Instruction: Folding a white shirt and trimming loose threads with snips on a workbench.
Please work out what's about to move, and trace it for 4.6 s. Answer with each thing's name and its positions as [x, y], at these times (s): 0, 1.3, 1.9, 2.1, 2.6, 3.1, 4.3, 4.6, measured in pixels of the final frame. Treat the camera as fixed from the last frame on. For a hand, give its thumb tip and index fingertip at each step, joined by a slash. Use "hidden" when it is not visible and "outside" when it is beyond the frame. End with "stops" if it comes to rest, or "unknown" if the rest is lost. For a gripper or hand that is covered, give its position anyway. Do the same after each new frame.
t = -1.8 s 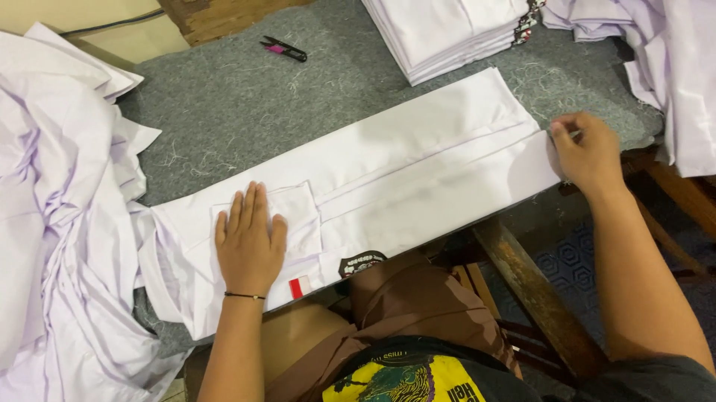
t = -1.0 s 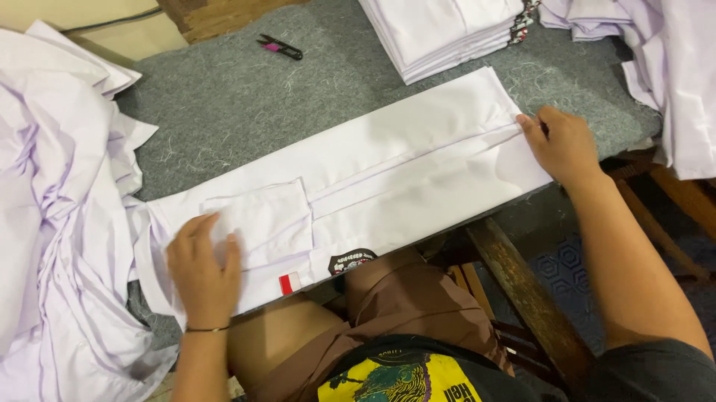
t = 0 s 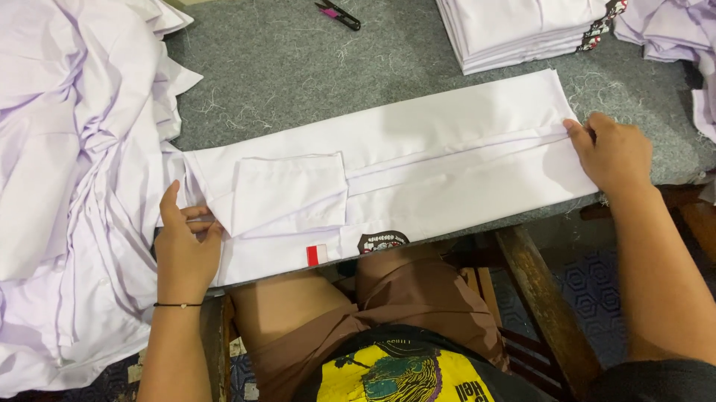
left hand: [214, 228]/[175, 185] [194, 238]/[193, 194] [324, 212]/[302, 177] [323, 211]/[302, 177] [321, 214]/[302, 177] [231, 227]/[199, 194] [214, 220]/[208, 198] [206, 215]/[206, 196]
right hand: [570, 123]/[592, 141] [556, 131]/[559, 120] [395, 209]/[395, 164] [480, 164]/[485, 125] [558, 132]/[577, 101] [536, 140]/[535, 136] [513, 110]/[534, 122] [512, 125]/[527, 130]

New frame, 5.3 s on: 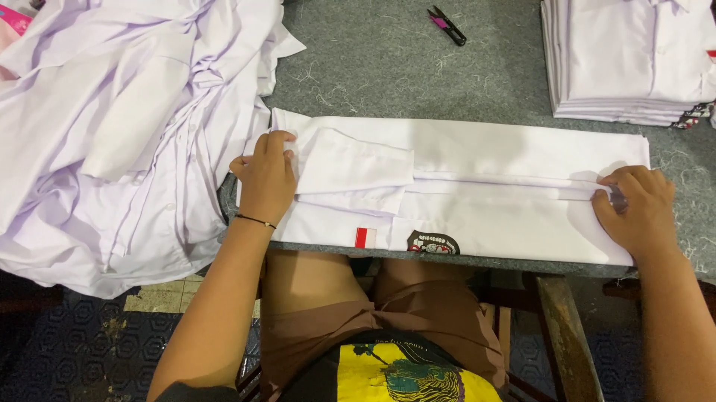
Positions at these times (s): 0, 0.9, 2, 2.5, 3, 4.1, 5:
white shirt with crest and flag patches: [445, 189] [445, 190] [444, 188] [447, 177] stops
left hand: [281, 158]/[293, 141] [369, 154]/[353, 133] [281, 179]/[273, 160] [276, 173]/[285, 135] [281, 165]/[290, 131] [285, 156]/[280, 123] [358, 196]/[357, 165]
right hand: [603, 196]/[602, 188] [409, 178]/[423, 141] [579, 210]/[595, 204] [588, 181]/[609, 192] [586, 176]/[616, 193] [590, 164]/[623, 183] [485, 181]/[489, 163]

